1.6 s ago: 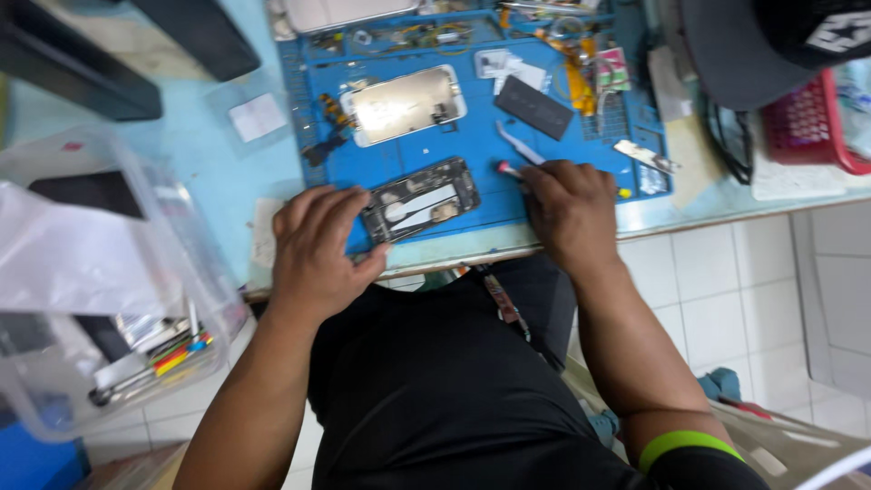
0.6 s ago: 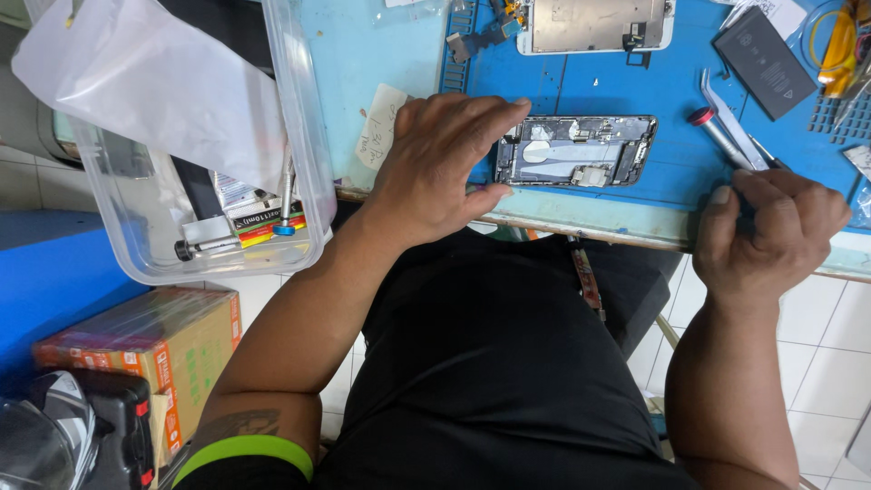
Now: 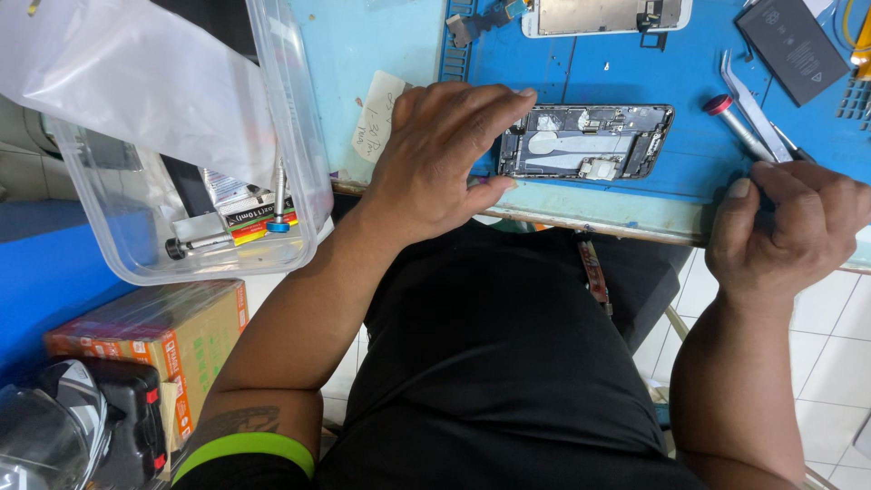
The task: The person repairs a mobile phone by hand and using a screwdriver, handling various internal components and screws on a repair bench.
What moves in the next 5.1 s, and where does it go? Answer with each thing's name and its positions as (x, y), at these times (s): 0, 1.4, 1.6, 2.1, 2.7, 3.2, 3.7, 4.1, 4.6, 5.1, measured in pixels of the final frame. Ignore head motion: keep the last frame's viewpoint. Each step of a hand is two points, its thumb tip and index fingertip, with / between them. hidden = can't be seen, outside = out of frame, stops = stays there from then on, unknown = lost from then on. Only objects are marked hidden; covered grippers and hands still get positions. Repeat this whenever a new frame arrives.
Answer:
silver screwdriver with blue cap: (279, 191) (279, 191) (279, 191) (279, 191) (279, 191) (359, 215) (511, 263) (650, 131) (593, 165) (576, 175)
opened phone chassis: (585, 142) (599, 159) (618, 159) (490, 198) (590, 204) (590, 204) (590, 204) (590, 204) (570, 163) (565, 165)
left hand: (509, 188)/(526, 96) (513, 194)/(540, 107) (532, 194)/(565, 104) (455, 227)/(453, 169) (512, 371)/(528, 361) (312, 272)/(297, 265) (459, 343)/(432, 332) (587, 172)/(596, 98) (528, 212)/(519, 121) (528, 210)/(520, 125)
right hand: (756, 198)/(754, 192) (765, 225)/(771, 219) (771, 305)/(787, 305) (832, 440)/(836, 436) (624, 274)/(616, 263) (726, 305)/(723, 300) (827, 337)/outside (621, 167)/(714, 58) (585, 168)/(649, 125) (574, 181)/(629, 140)

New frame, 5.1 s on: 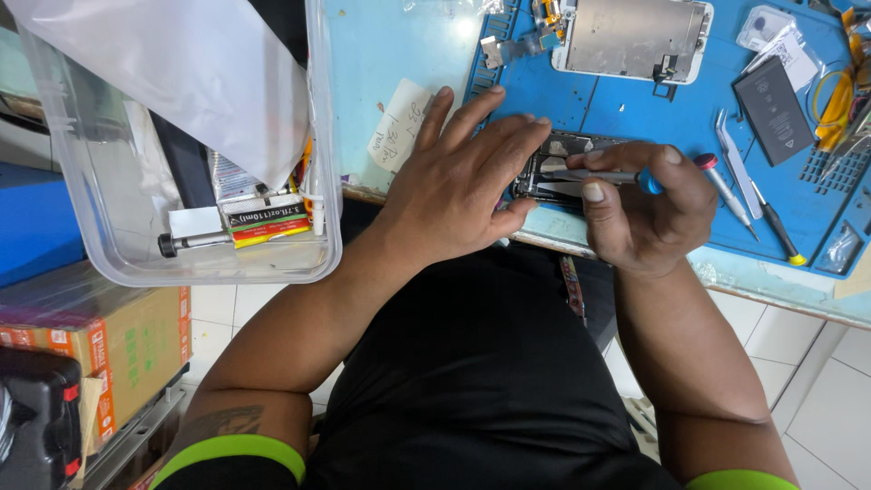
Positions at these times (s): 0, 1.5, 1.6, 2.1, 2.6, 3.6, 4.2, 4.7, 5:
silver screwdriver with blue cap: (599, 177) (614, 158) (614, 157) (617, 153) (620, 149) (628, 140) (686, 129) (707, 75) (709, 76)
opened phone chassis: (577, 169) (591, 170) (609, 174) (627, 164) (603, 167) (597, 158) (604, 154) (602, 140) (602, 140)
left hand: (532, 209)/(543, 122) (551, 202)/(565, 131) (555, 189)/(574, 139) (562, 175)/(589, 153) (514, 152)/(562, 121) (514, 156)/(558, 133) (564, 167)/(571, 131) (577, 111)/(614, 94) (599, 117)/(625, 95)
right hand: (590, 184)/(663, 149) (590, 167)/(661, 125) (629, 173)/(679, 136) (674, 183)/(709, 154) (616, 158)/(685, 114) (610, 155)/(712, 106) (660, 136)/(793, 97) (694, 81)/(808, 44) (698, 79)/(816, 44)

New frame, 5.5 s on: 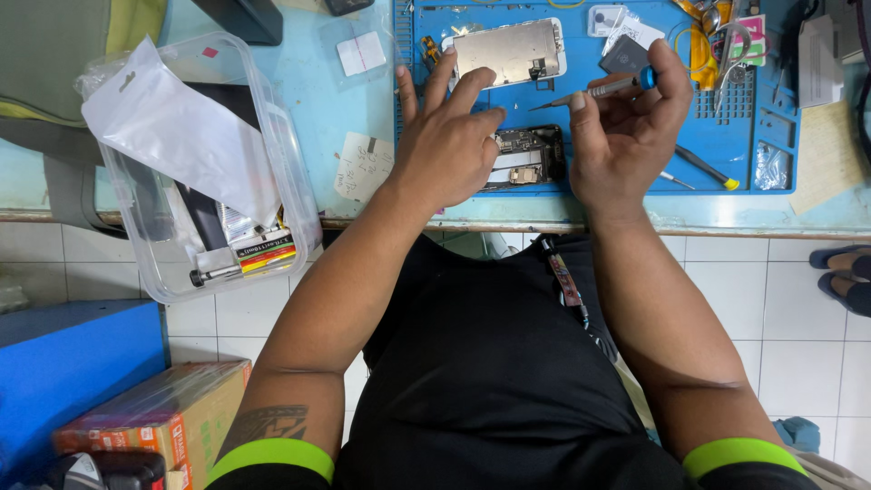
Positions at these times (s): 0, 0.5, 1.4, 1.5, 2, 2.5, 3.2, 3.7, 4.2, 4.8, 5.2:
silver screwdriver with blue cap: (596, 93) (575, 126) (431, 199) (430, 198) (406, 197) (416, 193) (416, 193) (418, 190) (429, 189) (568, 115) (551, 111)
opened phone chassis: (512, 157) (512, 157) (498, 170) (497, 170) (492, 171) (491, 170) (488, 170) (489, 170) (490, 170) (507, 169) (507, 169)
left hand: (487, 141)/(500, 127) (447, 148)/(463, 117) (457, 215)/(442, 166) (457, 215)/(442, 167) (456, 215)/(441, 168) (454, 215)/(439, 167) (454, 214)/(438, 164) (454, 214)/(438, 164) (454, 214)/(438, 164) (451, 200)/(444, 160) (493, 165)/(497, 123)
right hand: (577, 97)/(651, 57) (562, 128)/(629, 86) (474, 197)/(496, 156) (473, 195)/(495, 155) (456, 195)/(460, 156) (459, 188)/(462, 137) (466, 190)/(469, 139) (456, 191)/(473, 134) (467, 186)/(487, 131) (572, 109)/(654, 66) (547, 110)/(600, 70)

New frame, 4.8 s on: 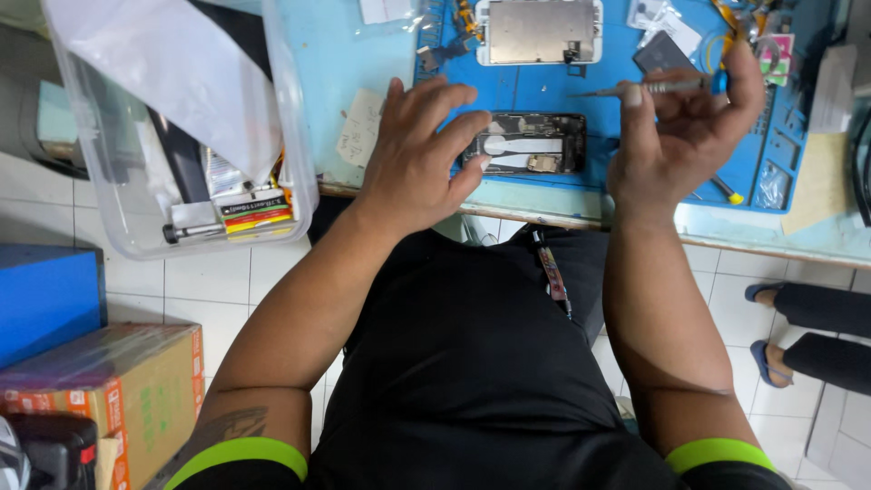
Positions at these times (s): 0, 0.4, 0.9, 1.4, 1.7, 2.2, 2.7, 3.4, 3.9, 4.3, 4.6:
silver screwdriver with blue cap: (653, 88) (629, 82) (629, 84) (663, 97) (680, 113) (844, 172) (771, 173) (735, 162) stops
left hand: (483, 167)/(485, 123) (532, 137)/(545, 93) (539, 134)/(543, 97) (535, 138)/(543, 98) (530, 126)/(547, 74) (485, 187)/(492, 112) (493, 187)/(498, 113) (491, 186)/(502, 98) (483, 188)/(491, 91) stops
right hand: (632, 90)/(731, 56) (602, 87)/(672, 51) (600, 88)/(665, 53) (630, 97)/(709, 73) (647, 111)/(726, 93) (825, 187)/(838, 213) (784, 205)/(795, 193) (632, 155)/(643, 142) (602, 116)/(592, 102) (616, 110)/(597, 88) (606, 106)/(587, 93)

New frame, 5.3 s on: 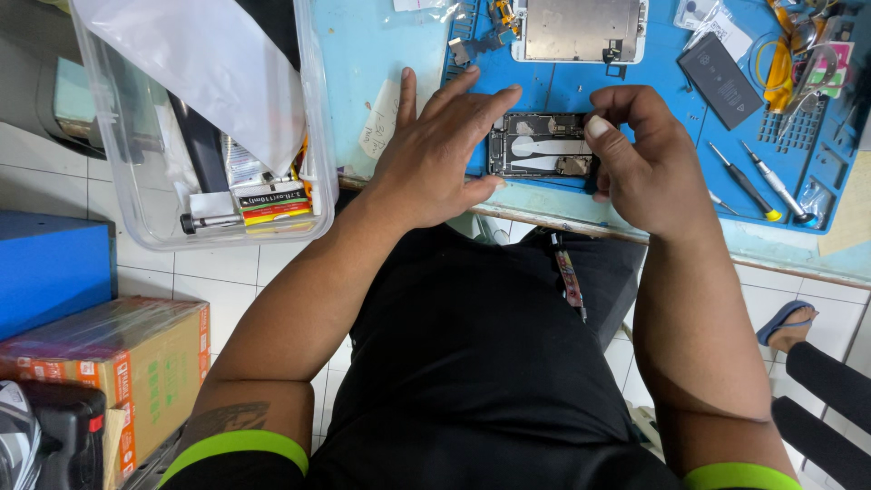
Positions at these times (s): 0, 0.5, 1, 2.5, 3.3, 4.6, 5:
right hand: (594, 122)/(595, 106) (601, 141)/(614, 134) (583, 147)/(599, 123) (588, 142)/(604, 128) (585, 142)/(605, 129) (593, 144)/(610, 135) (594, 143)/(611, 137)

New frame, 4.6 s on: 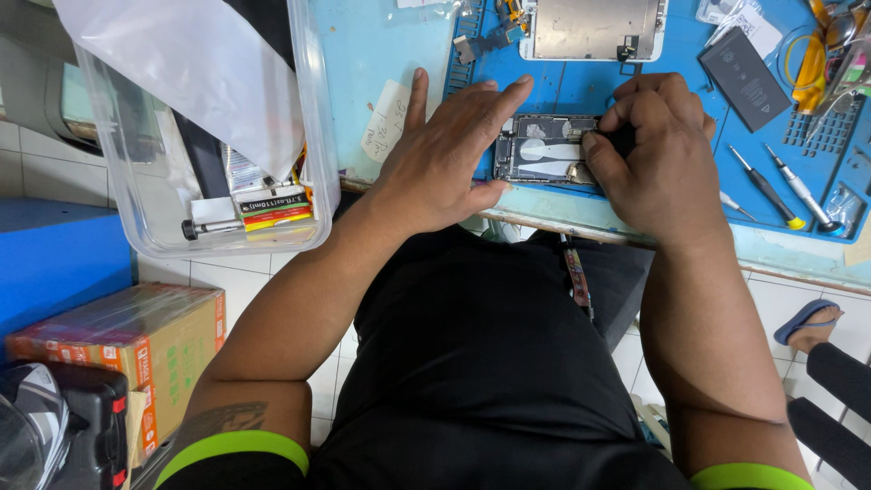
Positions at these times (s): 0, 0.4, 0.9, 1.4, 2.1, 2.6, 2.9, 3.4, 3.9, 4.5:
left hand: (503, 188)/(519, 79) (503, 187)/(522, 80) (504, 186)/(523, 77) (506, 190)/(520, 78) (527, 213)/(505, 75) (530, 215)/(481, 119) (535, 215)/(476, 123) (536, 217)/(480, 124) (521, 210)/(497, 105) (521, 190)/(526, 95)
right hand: (596, 146)/(614, 136) (598, 144)/(615, 138) (600, 143)/(617, 139) (599, 145)/(612, 132) (587, 147)/(595, 137) (586, 146)/(595, 136) (586, 148)/(595, 139) (591, 150)/(597, 136) (603, 137)/(607, 128) (819, 151)/(808, 156)

